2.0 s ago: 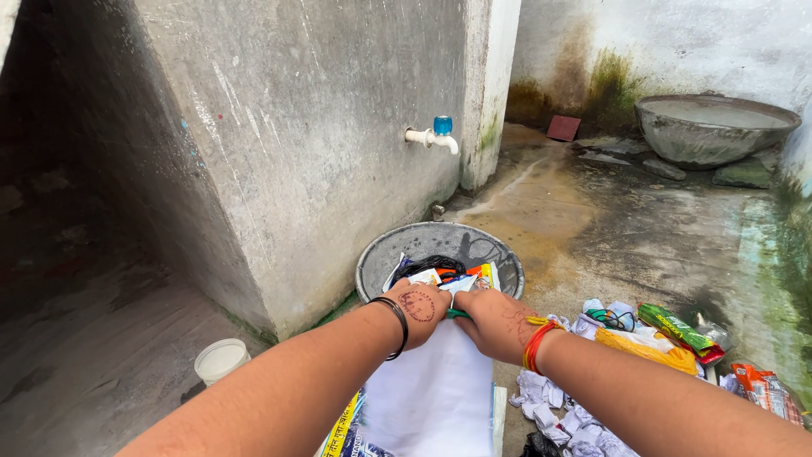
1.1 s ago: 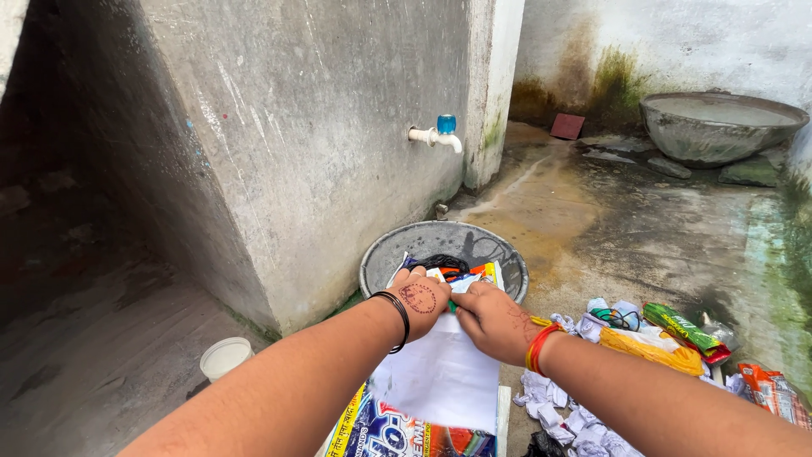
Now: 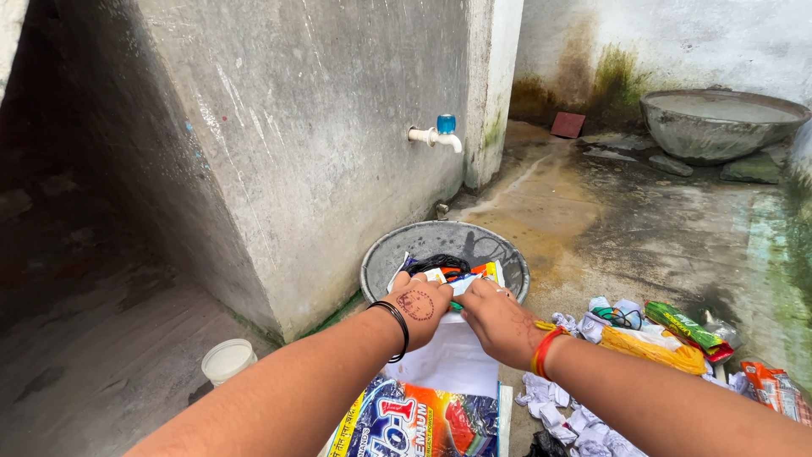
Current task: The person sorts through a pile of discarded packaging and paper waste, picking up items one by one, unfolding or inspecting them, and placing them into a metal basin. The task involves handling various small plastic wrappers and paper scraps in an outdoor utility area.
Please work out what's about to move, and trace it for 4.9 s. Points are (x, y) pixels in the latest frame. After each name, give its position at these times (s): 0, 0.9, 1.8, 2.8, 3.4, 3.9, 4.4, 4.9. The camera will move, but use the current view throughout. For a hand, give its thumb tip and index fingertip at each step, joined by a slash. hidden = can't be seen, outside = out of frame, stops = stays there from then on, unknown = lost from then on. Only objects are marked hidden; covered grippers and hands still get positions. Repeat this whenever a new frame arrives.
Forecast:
white paper sheet with green edge: (449, 355) (452, 378) (448, 371) (444, 378) (439, 372) (441, 369) (446, 363) (443, 362)
left hand: (432, 314)/(443, 303) (426, 327)/(437, 311) (437, 336)/(442, 322) (435, 348)/(434, 330) (445, 346)/(430, 339) (426, 335)/(437, 330) (440, 335)/(435, 327) (429, 346)/(427, 333)
right hand: (464, 315)/(458, 305) (463, 326)/(451, 311) (461, 339)/(458, 328) (455, 345)/(459, 336) (459, 351)/(458, 346) (456, 340)/(458, 338) (483, 346)/(462, 332) (458, 352)/(457, 339)

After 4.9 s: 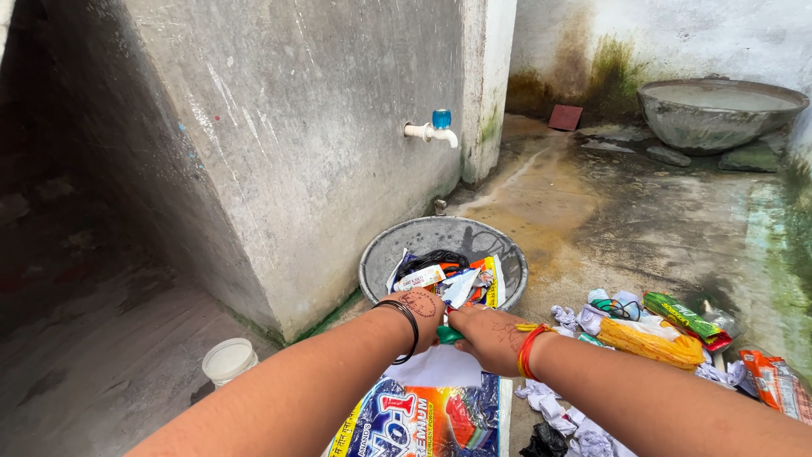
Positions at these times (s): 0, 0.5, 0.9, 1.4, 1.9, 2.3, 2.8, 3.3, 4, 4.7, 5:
white paper sheet with green edge: (444, 358) (448, 349) (448, 352) (450, 341) (451, 342) (452, 333) (455, 325) (438, 306) (447, 292) (439, 328) (423, 325)
left hand: (430, 343)/(428, 329) (423, 340)/(438, 322) (433, 344)/(434, 332) (428, 338)/(435, 320) (436, 348)/(437, 329) (433, 343)/(438, 332) (442, 344)/(425, 324) (413, 314)/(412, 305) (418, 280)/(434, 304) (437, 331)/(447, 317) (430, 344)/(435, 326)
right hand: (459, 348)/(458, 335) (487, 338)/(463, 325) (458, 345)/(458, 335) (480, 337)/(461, 327) (459, 342)/(465, 331) (468, 336)/(464, 328) (460, 335)/(454, 326) (464, 326)/(465, 319) (472, 311)/(468, 296) (446, 362)/(418, 336) (438, 364)/(426, 343)

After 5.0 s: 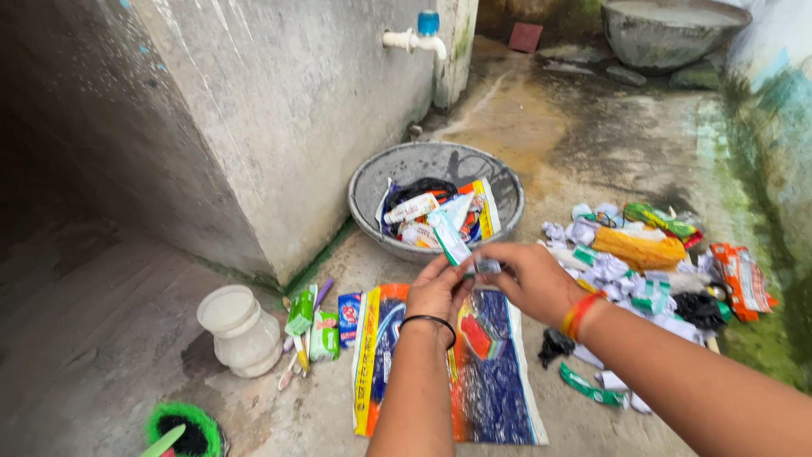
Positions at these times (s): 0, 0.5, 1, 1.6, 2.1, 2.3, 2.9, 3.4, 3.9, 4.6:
white paper sheet with green edge: (455, 245) (466, 236) (477, 250) (469, 280) (461, 276) (461, 272) (445, 257) (459, 266) (456, 269) (484, 268)
left hand: (459, 265)/(459, 248) (475, 260)/(480, 247) (485, 275)/(487, 264) (468, 283)/(474, 276) (466, 285)/(467, 267) (462, 279)/(460, 260) (434, 250)/(443, 245) (451, 265)/(454, 260) (441, 252)/(449, 253) (484, 277)/(486, 265)
right hand: (488, 279)/(473, 259) (487, 270)/(488, 272) (496, 284)/(506, 278) (487, 316)/(485, 299) (478, 302)/(476, 274) (475, 286)/(475, 269) (449, 244)/(447, 239) (455, 252)/(457, 243) (458, 261)/(460, 250) (491, 274)/(491, 252)

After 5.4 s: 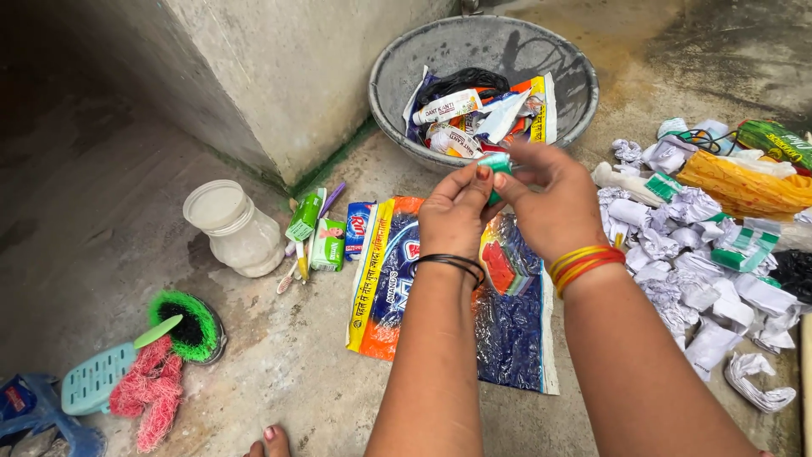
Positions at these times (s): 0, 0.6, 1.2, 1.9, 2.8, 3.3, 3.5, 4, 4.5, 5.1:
white paper sheet with green edge: (495, 169) (489, 178) (523, 253) hidden (474, 86) stops
creased white paper with green print: (745, 248) (745, 248) (745, 248) (745, 248) (745, 248) (734, 248) (730, 249) (720, 249) (687, 250) (505, 214)
left hand: (483, 171)/(488, 164) (485, 164)/(488, 170) (438, 206)/(446, 199) (441, 210)/(451, 207) (485, 222)/(493, 219) (504, 228)/(510, 226) (499, 242)/(505, 245) (499, 252)/(506, 261) (499, 279)/(490, 272) (489, 176)/(470, 207)
right hand: (498, 180)/(509, 148) (494, 181)/(501, 177) (532, 240)/(518, 241) (555, 203)/(550, 205) (662, 256)/(684, 239) (707, 262)/(713, 251) (704, 267)/(718, 248) (706, 292)/(713, 292) (695, 259)/(697, 243) (522, 256)/(484, 181)

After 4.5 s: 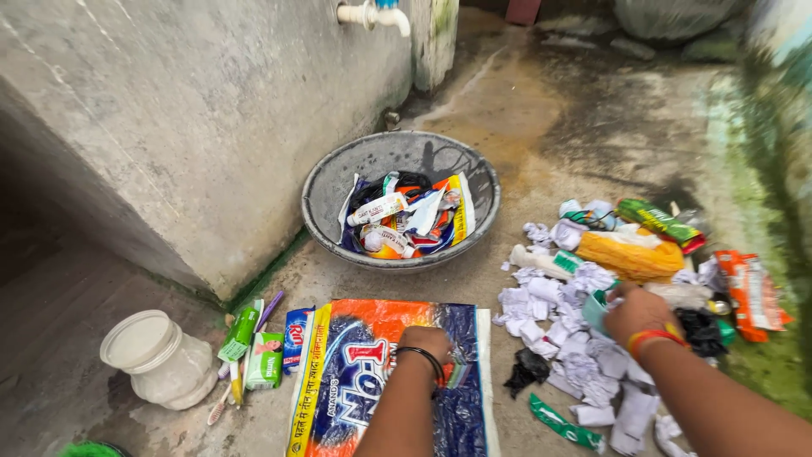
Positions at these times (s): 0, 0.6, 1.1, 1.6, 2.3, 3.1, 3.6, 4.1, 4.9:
creased white paper with green print: (598, 311) (401, 322) (405, 307) (393, 338) (406, 359) (399, 341) (418, 337) (459, 373) (459, 346)
left hand: (448, 356)/(440, 350) (404, 271)/(396, 297) (389, 282)/(405, 288) (390, 318)/(381, 312) (369, 297)/(382, 312) (354, 303)/(350, 318) (357, 281)/(351, 288) (444, 345)/(396, 345) (372, 275)/(367, 289)
right hand: (615, 315)/(614, 299) (434, 349)/(393, 281) (410, 313)/(413, 293) (408, 314)/(404, 308) (417, 306)/(409, 302) (439, 277)/(432, 267) (451, 276)/(436, 267) (478, 293)/(455, 285) (504, 301)/(485, 296)

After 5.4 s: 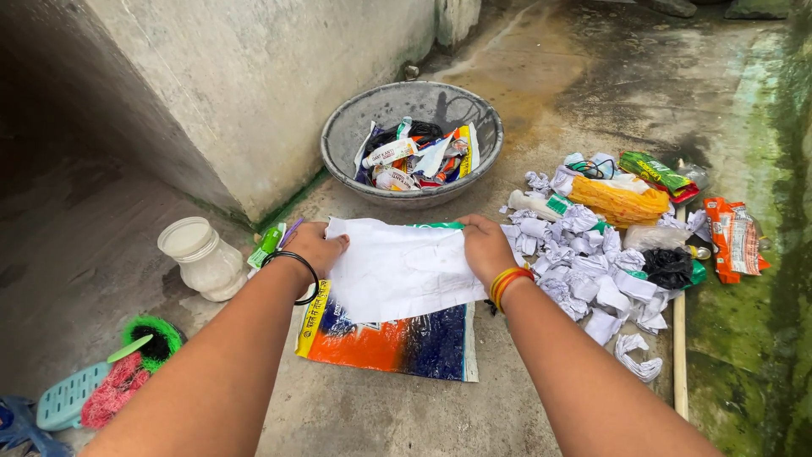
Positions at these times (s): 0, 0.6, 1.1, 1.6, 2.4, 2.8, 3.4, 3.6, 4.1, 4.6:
creased white paper with green print: (403, 268) (399, 254) (388, 253) (390, 213) (404, 175) (408, 198) (420, 190) (425, 196) (415, 194) (402, 197)
left hand: (349, 239)/(343, 243) (338, 229)/(324, 233) (328, 209)/(336, 206) (312, 183)/(315, 180) (327, 140)/(330, 134) (347, 142)/(361, 143) (398, 148)/(404, 151) (410, 174)/(418, 153) (388, 141)/(392, 137) (373, 157)/(391, 155)
right hand: (468, 228)/(454, 225) (447, 218)/(444, 218) (452, 227)/(443, 224) (458, 186)/(454, 190) (485, 163)/(487, 156) (423, 171)/(420, 148) (456, 153)/(423, 146) (466, 158)/(433, 151) (418, 152)/(425, 146) (433, 172)/(429, 171)

